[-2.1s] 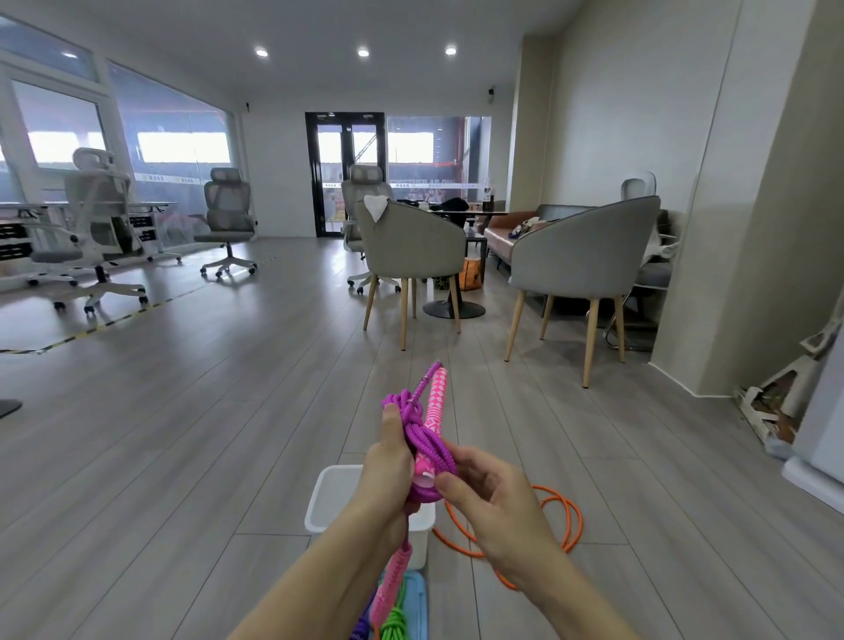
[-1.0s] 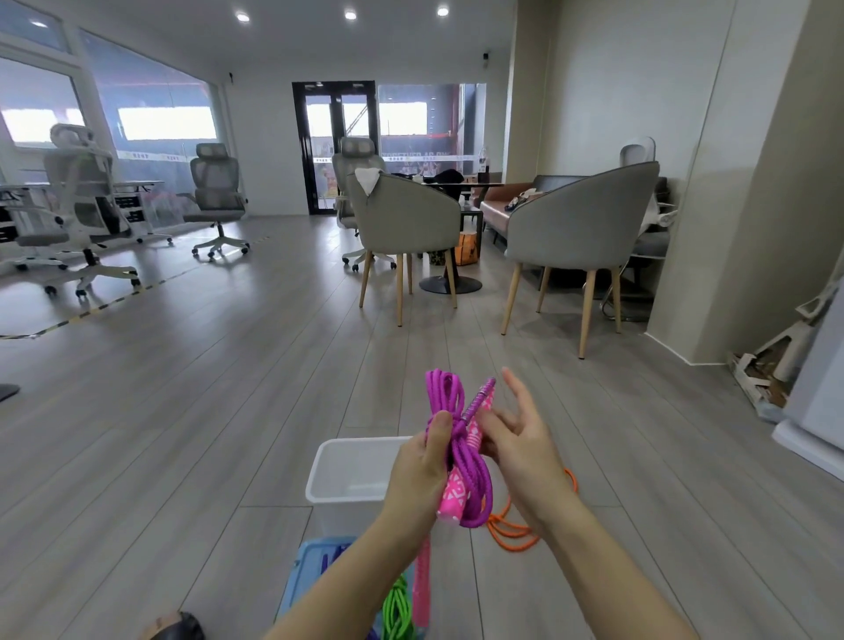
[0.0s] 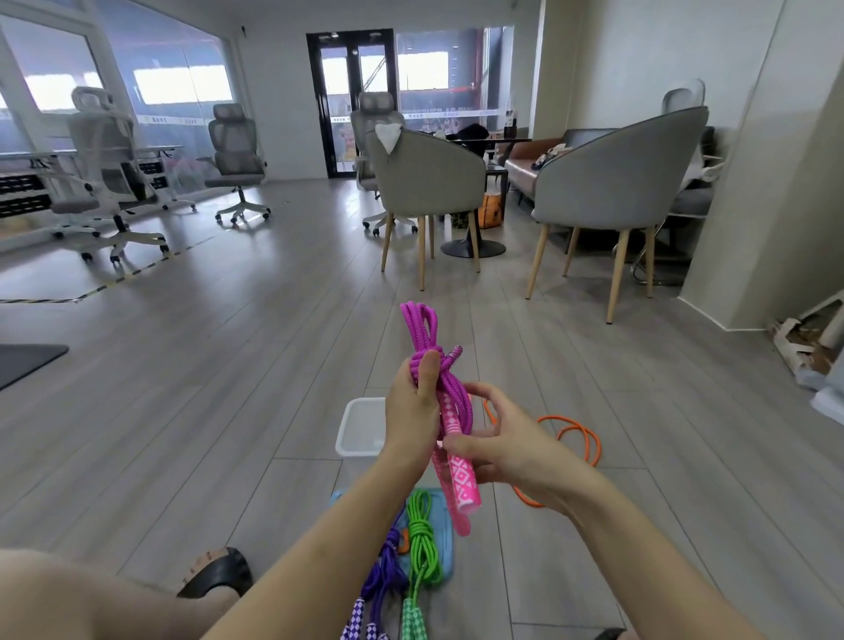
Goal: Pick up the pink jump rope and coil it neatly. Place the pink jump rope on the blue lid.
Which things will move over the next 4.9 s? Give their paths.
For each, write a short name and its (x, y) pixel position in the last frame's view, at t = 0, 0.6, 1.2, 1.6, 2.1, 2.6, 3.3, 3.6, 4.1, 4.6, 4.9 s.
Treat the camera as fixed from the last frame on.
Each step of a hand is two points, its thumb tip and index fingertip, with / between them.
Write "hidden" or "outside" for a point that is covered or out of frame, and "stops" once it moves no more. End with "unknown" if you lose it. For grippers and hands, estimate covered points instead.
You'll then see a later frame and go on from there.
pink jump rope: (443, 383) (425, 375) (479, 411) (514, 432) (517, 427) (524, 432) (484, 445) (460, 472) (435, 521) (436, 533) (443, 521)
left hand: (436, 350)/(447, 360) (413, 333)/(435, 359) (467, 370)/(484, 382) (511, 391)/(518, 406) (523, 407)/(516, 407) (548, 494)/(521, 432) (495, 494)/(494, 470) (459, 585)/(457, 561) (449, 623)/(441, 592) (432, 585)/(432, 573) (428, 526)/(431, 520)
right hand: (443, 450)/(455, 389) (439, 453)/(437, 458) (502, 365)/(478, 365) (522, 349)/(507, 370) (518, 354)/(519, 387) (527, 354)/(509, 357) (479, 421)/(478, 407) (463, 460)/(459, 448) (439, 523)/(445, 518) (441, 535)/(443, 529) (469, 507)/(463, 503)

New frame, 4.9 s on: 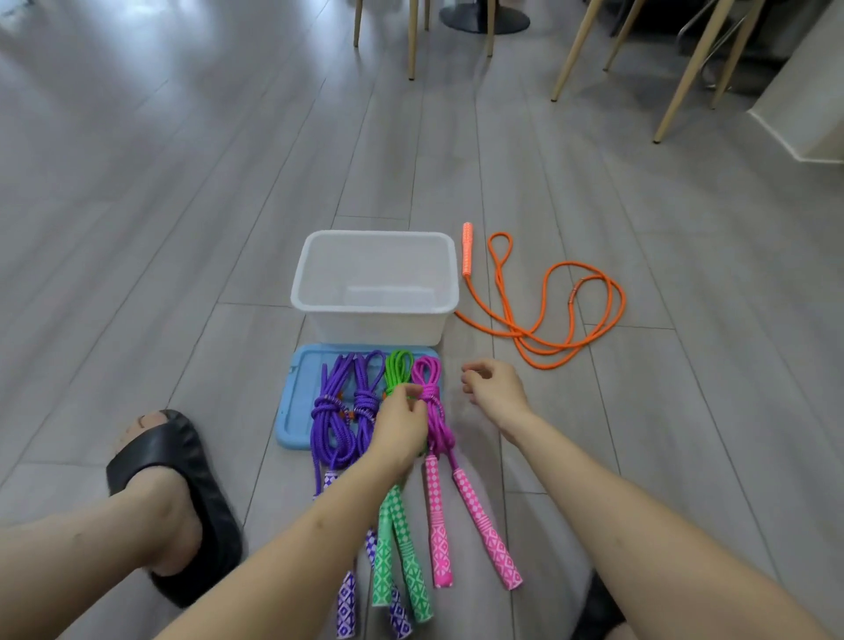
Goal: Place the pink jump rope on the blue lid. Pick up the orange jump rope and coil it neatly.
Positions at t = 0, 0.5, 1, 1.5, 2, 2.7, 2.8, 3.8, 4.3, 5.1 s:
orange jump rope: (543, 306) (542, 297) (542, 305) (715, 294) (778, 155) (597, 110) (595, 116) (585, 99) (566, 70) (557, 27)
left hand: (416, 400)/(420, 391) (436, 357)/(442, 350) (462, 347)/(471, 340) outside outside outside outside outside outside outside/(521, 10)
right hand: (468, 375)/(461, 370) (491, 326)/(496, 312) (555, 286)/(555, 288) outside outside outside outside outside outside outside

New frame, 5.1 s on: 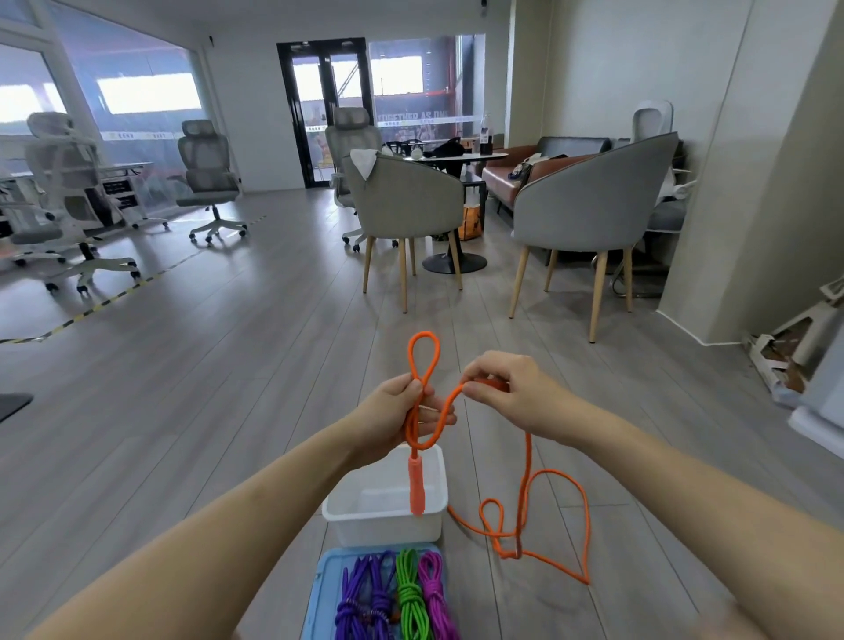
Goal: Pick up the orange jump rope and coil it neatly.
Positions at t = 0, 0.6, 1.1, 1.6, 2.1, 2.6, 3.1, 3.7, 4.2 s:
orange jump rope: (442, 422) (440, 426) (445, 428) (420, 401) (440, 396) (437, 404) (414, 396) (379, 395) (428, 416)
left hand: (418, 381)/(437, 395) (445, 395)/(458, 414) (449, 398)/(465, 412) (416, 370)/(429, 379) (437, 376)/(451, 388) (443, 379)/(453, 398) (398, 349)/(416, 357) (368, 335)/(378, 346) (434, 384)/(454, 402)
right hand: (463, 385)/(461, 387) (447, 404)/(452, 393) (463, 396)/(465, 392) (495, 358)/(507, 376) (478, 359)/(465, 347) (447, 373)/(434, 368) (441, 384)/(441, 391) (459, 399)/(449, 403) (446, 392)/(449, 388)

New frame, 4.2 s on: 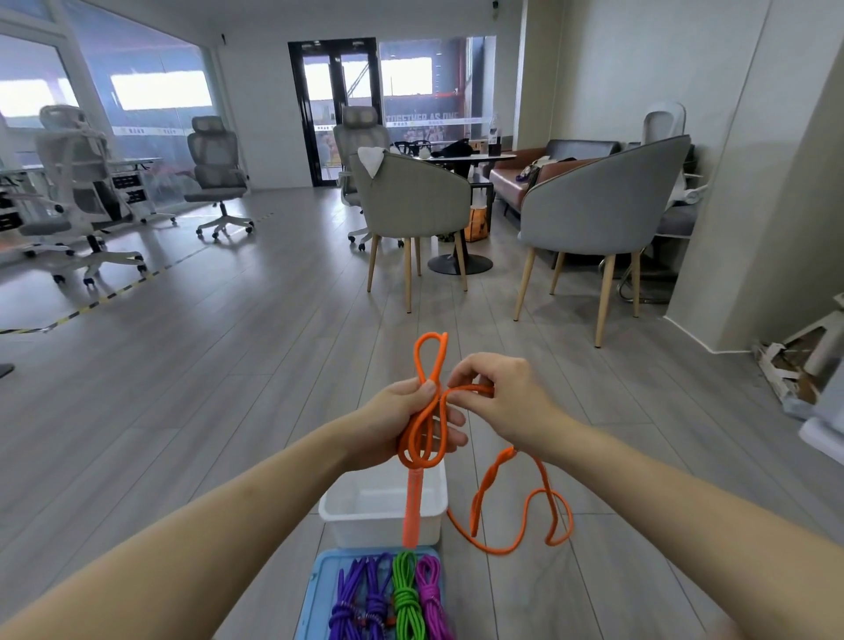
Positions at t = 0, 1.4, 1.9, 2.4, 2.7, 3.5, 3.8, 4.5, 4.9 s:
orange jump rope: (429, 416) (409, 386) (429, 398) (408, 380) (383, 362) (389, 363) (412, 367) (402, 374) (356, 365)
left hand: (435, 383)/(455, 402) (426, 352)/(424, 368) (442, 360)/(457, 372) (398, 331)/(413, 345) (357, 315)/(371, 322) (375, 304)/(382, 315) (401, 312)/(412, 322) (399, 313)/(410, 332) (338, 293)/(352, 314)
right hand: (448, 392)/(451, 387) (512, 353)/(497, 362) (451, 368)/(438, 358) (436, 384)/(438, 358) (453, 436)/(450, 426) (465, 386)/(460, 390) (425, 415)/(423, 408) (434, 407)/(431, 414) (481, 395)/(480, 406)

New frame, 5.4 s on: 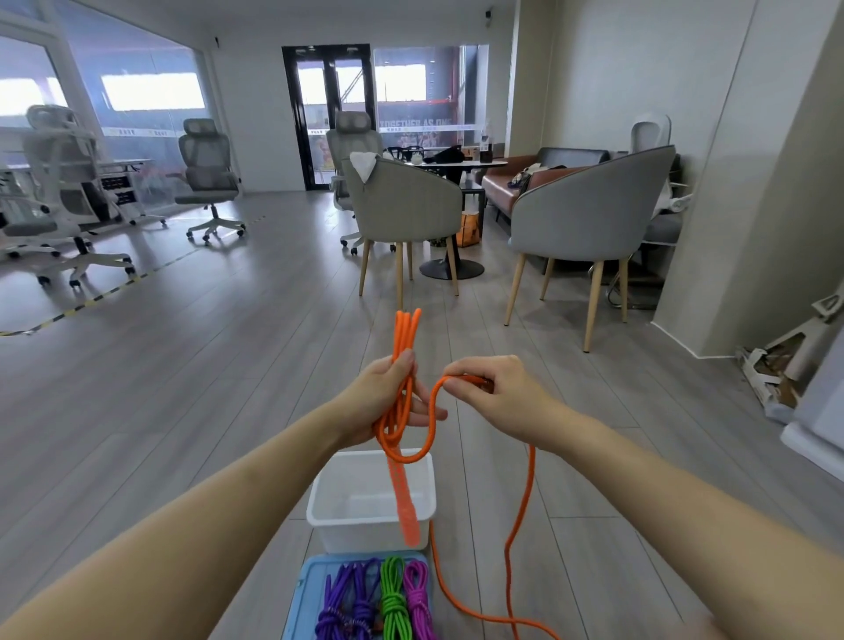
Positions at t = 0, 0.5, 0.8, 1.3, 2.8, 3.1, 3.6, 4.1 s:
orange jump rope: (400, 402) (419, 407) (409, 416) (351, 381) (343, 362) (376, 386) (415, 403) (388, 367)
left hand: (415, 350)/(423, 374) (437, 362)/(448, 383) (447, 413)/(434, 422) (360, 335)/(363, 353) (327, 300)/(346, 327) (387, 327)/(395, 358) (434, 354)/(447, 381) (395, 315)/(403, 336)
right hand: (444, 380)/(438, 387) (442, 371)/(437, 376) (472, 364)/(478, 376) (507, 350)/(498, 363) (454, 396)/(455, 412) (430, 379)/(434, 397) (430, 372)/(434, 384) (462, 375)/(464, 400)

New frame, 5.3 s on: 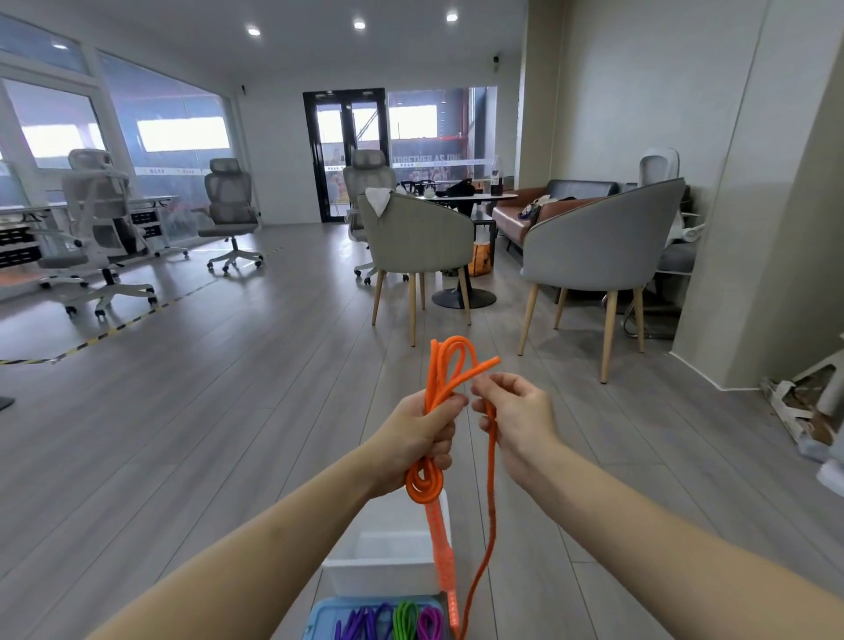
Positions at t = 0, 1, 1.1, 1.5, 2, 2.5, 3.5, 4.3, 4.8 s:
orange jump rope: (435, 422) (423, 409) (407, 398) (341, 367) (397, 421) (423, 427) (429, 435) (415, 508) (455, 430)
left hand: (464, 399)/(465, 403) (439, 377)/(440, 396) (407, 361)/(421, 382) (334, 327)/(342, 348) (427, 395)/(432, 411) (460, 412)/(453, 422) (449, 454)/(440, 406) (462, 498)/(437, 478) (473, 441)/(479, 420)
right hand: (476, 378)/(478, 379) (449, 394)/(445, 408) (444, 409)/(434, 421) (446, 438)/(445, 468) (449, 435)/(439, 449) (453, 427)/(463, 446) (459, 445)/(456, 460) (440, 460)/(449, 485) (479, 447)/(483, 477)

